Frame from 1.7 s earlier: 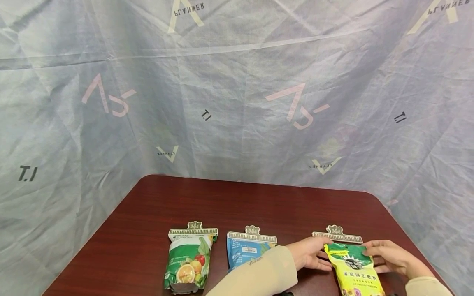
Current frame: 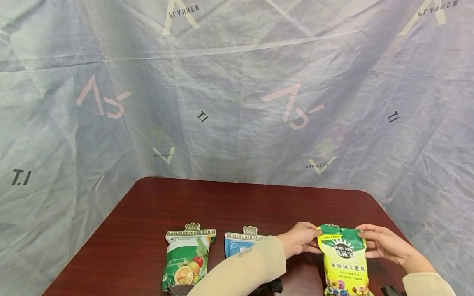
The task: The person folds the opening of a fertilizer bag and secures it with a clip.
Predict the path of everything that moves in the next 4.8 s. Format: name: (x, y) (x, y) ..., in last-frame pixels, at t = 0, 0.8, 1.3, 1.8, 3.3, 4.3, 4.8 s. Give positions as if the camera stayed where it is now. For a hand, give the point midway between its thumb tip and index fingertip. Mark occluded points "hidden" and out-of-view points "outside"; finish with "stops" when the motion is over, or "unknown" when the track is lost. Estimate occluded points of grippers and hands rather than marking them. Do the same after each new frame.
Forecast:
yellow and green fertilizer bag: (344, 261) (336, 257) (328, 252) (323, 250) (304, 251) stops
left hand: (323, 232) (318, 229) (312, 226) (306, 226) (289, 225) (283, 226) (284, 227)
right hand: (359, 234) (355, 230) (348, 227) (343, 225) (325, 226) (320, 228) (319, 225)

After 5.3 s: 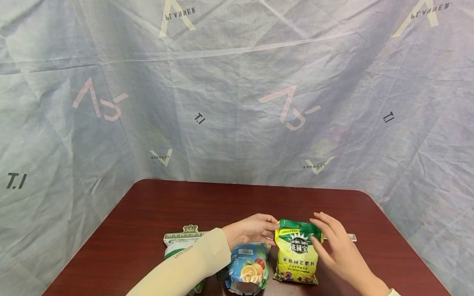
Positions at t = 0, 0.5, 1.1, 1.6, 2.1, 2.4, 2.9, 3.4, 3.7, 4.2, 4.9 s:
yellow and green fertilizer bag: (298, 252) (297, 253) (297, 256) (297, 256) (297, 258) (297, 258) (297, 260) (296, 260) (295, 262) stops
left hand: (282, 227) (282, 228) (282, 230) (283, 231) (284, 233) (284, 233) (280, 234) (277, 235) (277, 233) (280, 235) (288, 248)
right hand: (312, 229) (305, 243) (302, 248) (300, 250) (299, 253) (299, 253) (298, 254) (298, 254) (298, 250) (300, 249) (304, 248)

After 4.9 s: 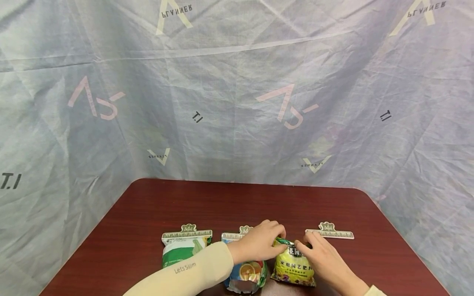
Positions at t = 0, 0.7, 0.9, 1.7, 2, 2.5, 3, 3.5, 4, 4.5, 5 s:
left hand: (286, 246) (288, 247) (286, 246) (282, 246) (281, 244) (281, 246) (277, 245) stops

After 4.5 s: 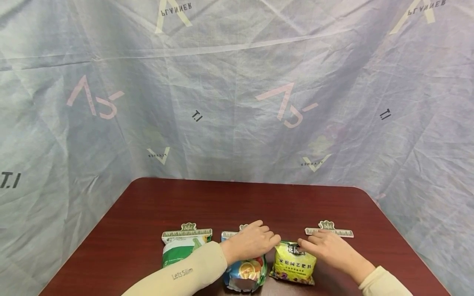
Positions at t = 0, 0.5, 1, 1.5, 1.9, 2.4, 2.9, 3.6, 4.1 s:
right hand: (301, 250) (302, 245) (313, 233) (322, 227) (322, 225) (320, 222) (321, 225) (323, 229) (324, 230)

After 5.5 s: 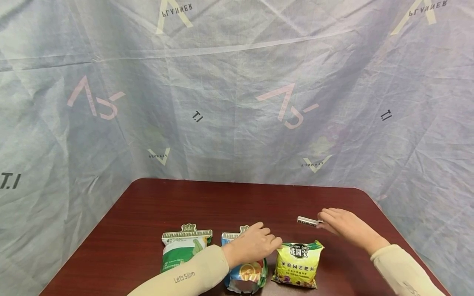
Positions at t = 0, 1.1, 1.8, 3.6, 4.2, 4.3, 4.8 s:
white piano-key clip: (320, 223) (307, 234) (305, 244) (303, 245) stops
right hand: (320, 227) (313, 234) (308, 246) (303, 245) stops

